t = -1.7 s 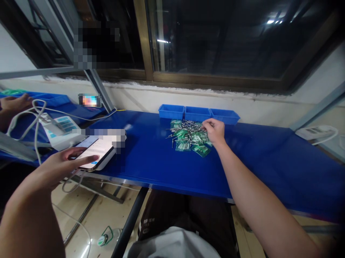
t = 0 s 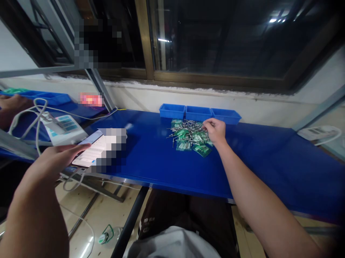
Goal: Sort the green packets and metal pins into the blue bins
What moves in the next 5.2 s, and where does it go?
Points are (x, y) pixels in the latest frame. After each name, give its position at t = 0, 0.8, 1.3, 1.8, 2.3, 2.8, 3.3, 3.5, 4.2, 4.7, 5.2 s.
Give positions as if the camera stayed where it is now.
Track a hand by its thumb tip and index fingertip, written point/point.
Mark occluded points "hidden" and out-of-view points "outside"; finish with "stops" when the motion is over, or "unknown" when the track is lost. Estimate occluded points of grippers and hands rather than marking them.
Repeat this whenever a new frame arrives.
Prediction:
small bunch of metal pins: hidden hidden (206, 124) (205, 123) (204, 121) (200, 120) hidden hidden hidden hidden hidden
right hand: (204, 123)/(203, 124) (204, 123)/(202, 124) (207, 121)/(206, 123) (206, 119)/(205, 123) (202, 124)/(201, 117) (201, 125)/(198, 117) (217, 118)/(219, 108) (220, 117)/(225, 107) (200, 128)/(199, 129) (200, 128)/(197, 128) (200, 124)/(198, 126)

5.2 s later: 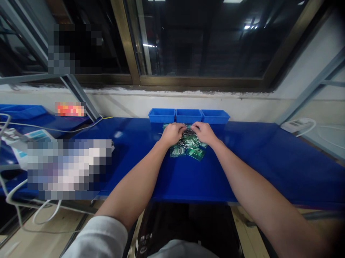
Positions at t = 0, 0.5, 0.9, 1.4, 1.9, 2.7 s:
small bunch of metal pins: (191, 128) (195, 127) (204, 119) hidden hidden hidden
left hand: (185, 129)/(187, 130) (187, 128)/(187, 126) (184, 130)/(182, 127) (188, 134)/(186, 131) (188, 134)/(186, 131) (188, 135)/(187, 137)
right hand: (192, 127)/(190, 130) (194, 124)/(194, 127) (204, 122)/(204, 118) (205, 123)/(210, 114) (202, 126)/(209, 114) (189, 132)/(189, 134)

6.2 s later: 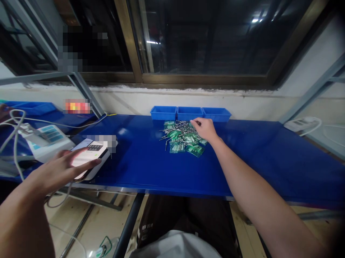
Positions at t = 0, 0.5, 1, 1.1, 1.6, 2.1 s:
left hand: (95, 159)/(85, 152) (71, 160)/(72, 160) (74, 163)/(72, 160) (72, 160)/(71, 160) (78, 156)/(70, 159) unknown

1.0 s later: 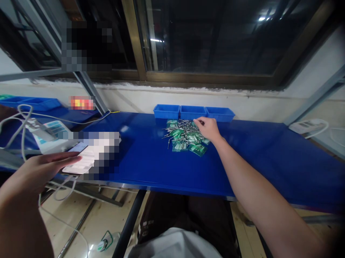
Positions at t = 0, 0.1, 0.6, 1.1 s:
left hand: (79, 158)/(76, 155) (77, 155)/(76, 155) (82, 151)/(75, 154) unknown

